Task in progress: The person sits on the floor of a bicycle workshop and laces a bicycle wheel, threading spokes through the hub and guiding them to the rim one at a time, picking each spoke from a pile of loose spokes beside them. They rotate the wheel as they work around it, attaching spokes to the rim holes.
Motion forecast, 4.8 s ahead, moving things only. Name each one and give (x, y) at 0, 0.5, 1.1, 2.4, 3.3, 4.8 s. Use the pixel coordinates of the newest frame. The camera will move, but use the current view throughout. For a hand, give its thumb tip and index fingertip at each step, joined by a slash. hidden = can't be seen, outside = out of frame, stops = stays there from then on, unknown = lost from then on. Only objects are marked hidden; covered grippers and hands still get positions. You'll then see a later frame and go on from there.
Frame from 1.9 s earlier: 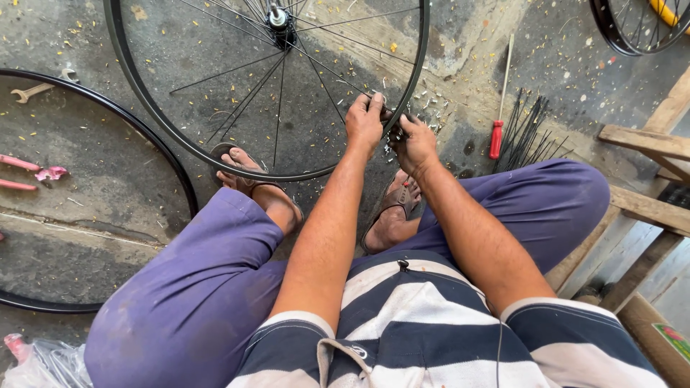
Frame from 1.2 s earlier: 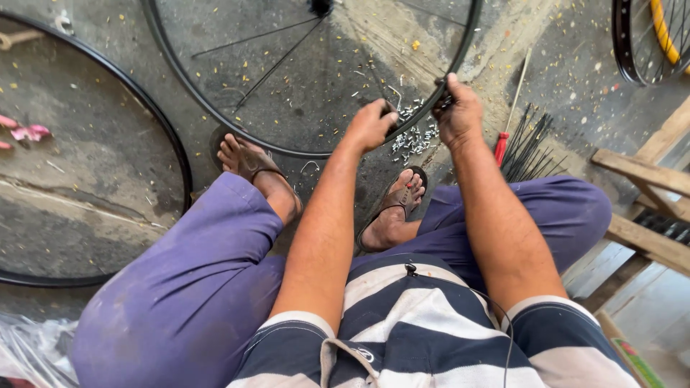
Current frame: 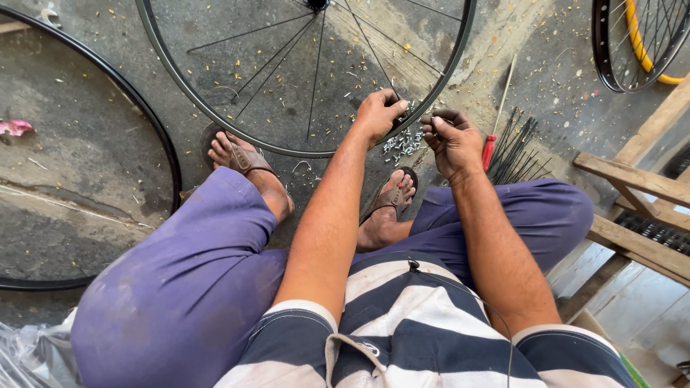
partly laced black bicycle wheel: (310, 13) (311, 6) (311, 4) outside outside outside
left hand: (407, 104)/(403, 109) (405, 96)/(402, 106) (403, 98)/(398, 109) (399, 99)/(397, 108) (395, 98)/(392, 108) (324, 44)/(301, 3)
right hand: (436, 112)/(435, 105) (423, 114)/(427, 114) (412, 116)/(412, 109) (420, 108)/(408, 122) (416, 105)/(407, 116) (423, 90)/(418, 111)

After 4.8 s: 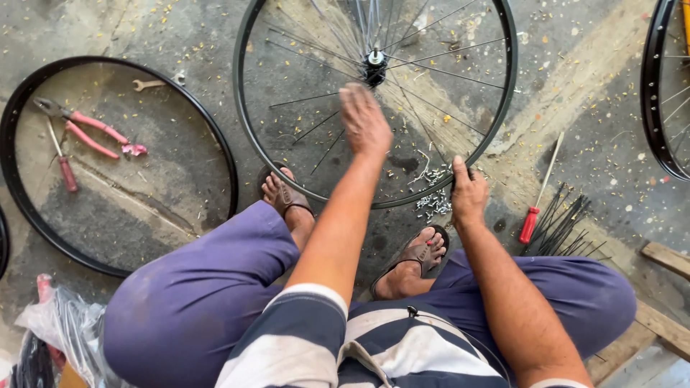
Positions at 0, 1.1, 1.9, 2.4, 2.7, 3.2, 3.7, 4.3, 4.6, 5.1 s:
partly laced black bicycle wheel: (374, 69) (361, 79) (343, 106) (341, 104) (341, 104) (348, 103) stops
left hand: (371, 112)/(357, 79) (375, 99)/(374, 70) (343, 127)/(339, 136) (298, 98)/(301, 98) (303, 140)/(291, 142) (410, 188)/(409, 192) (445, 169)/(444, 173) (454, 166)/(454, 172) stops
right hand: (458, 158)/(453, 177) (429, 174)/(435, 178) (437, 168)/(444, 174) (436, 170)/(443, 171) (436, 168)/(444, 169) (455, 146)/(458, 149) (488, 170)/(489, 160) (473, 185)/(474, 181) (456, 179)/(460, 170) (452, 178)/(456, 171)

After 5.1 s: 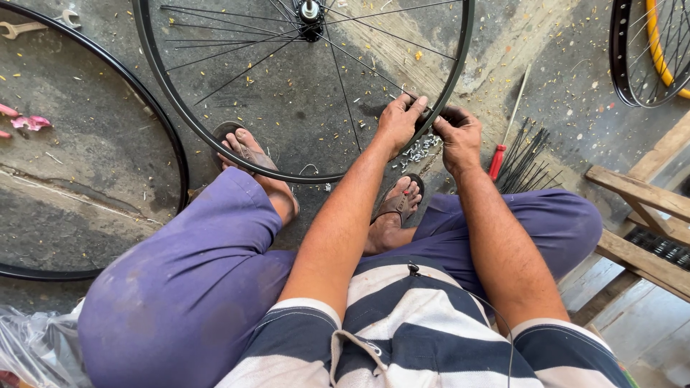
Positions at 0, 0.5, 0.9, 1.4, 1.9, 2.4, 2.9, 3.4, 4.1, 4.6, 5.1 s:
partly laced black bicycle wheel: (307, 28) (306, 22) (303, 19) (304, 15) stops
left hand: (425, 98)/(425, 104) (431, 102)/(427, 102) (431, 96)/(421, 101) (427, 93)/(416, 89) (424, 95)/(417, 94) stops

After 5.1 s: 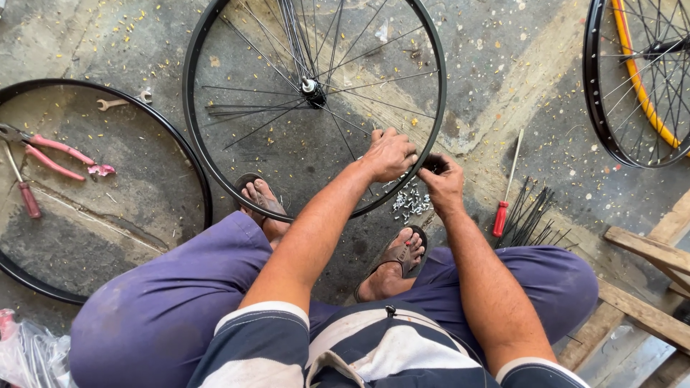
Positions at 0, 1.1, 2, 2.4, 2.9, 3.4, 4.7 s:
partly laced black bicycle wheel: (314, 94) (318, 98) (330, 103) (325, 107) (326, 105) (327, 84) (329, 85)
left hand: (415, 158)/(412, 161) (401, 169)/(403, 174) (424, 160)/(421, 166) (423, 161)/(421, 165) (422, 164)/(421, 166) (429, 160)/(419, 165) (414, 165)/(414, 166)
right hand: (416, 166)/(419, 159) (444, 154)/(444, 145) (428, 174)/(430, 167) (415, 171)/(419, 161) (416, 169)/(422, 162) (419, 170)/(422, 161) (424, 165)/(431, 155)

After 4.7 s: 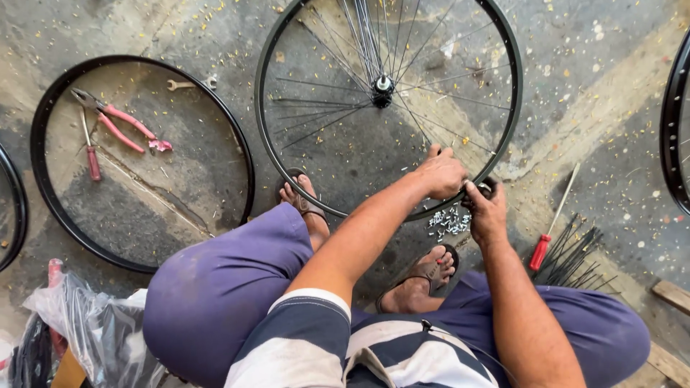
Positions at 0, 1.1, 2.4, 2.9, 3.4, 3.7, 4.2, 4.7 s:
partly laced black bicycle wheel: (385, 92) (385, 95) (384, 96) (386, 94) (385, 96) (387, 98) (361, 122) (359, 120)
left hand: (461, 185)/(460, 186) (466, 183)/(463, 185) (467, 186)/(460, 183) (359, 101)/(358, 100) (353, 87)/(361, 90) (350, 80)/(355, 79) (326, 109)/(308, 103) (402, 163)/(400, 171)
right hand: (470, 186)/(479, 177) (473, 183)/(480, 174) (476, 181)/(481, 174) (458, 181)/(459, 183) (459, 181)/(460, 184) (458, 182)/(457, 189) (456, 176)/(454, 188) (445, 174)/(450, 186)

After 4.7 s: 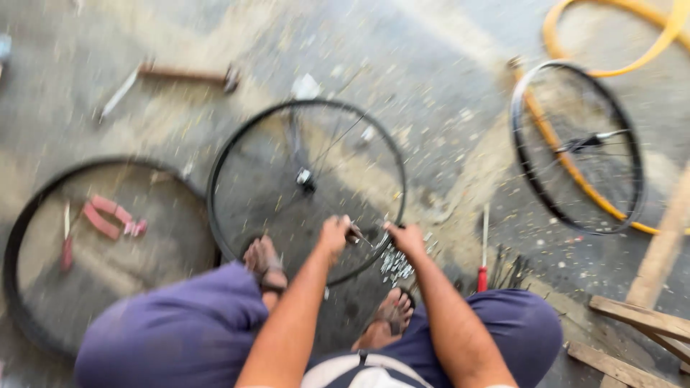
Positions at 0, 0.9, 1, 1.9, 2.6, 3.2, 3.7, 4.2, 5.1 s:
partly laced black bicycle wheel: (307, 186) (313, 181) (314, 183) (317, 187) (314, 178) (325, 169) (324, 167) (329, 170) (329, 170)
left hand: (348, 218)/(348, 225) (390, 227)/(393, 230) (391, 226)/(394, 228) (396, 225)/(399, 230) (384, 217)/(380, 218) (375, 206)/(370, 211) (248, 122)/(234, 113) (235, 123)/(237, 116) (241, 128)/(234, 118)
right hand: (383, 221)/(391, 232) (416, 223)/(420, 218) (414, 224)/(419, 221) (397, 233)/(407, 226) (395, 235)/(394, 225) (409, 227)/(399, 223) (409, 234)/(400, 229) (410, 242)/(400, 235) (411, 244)/(403, 236)

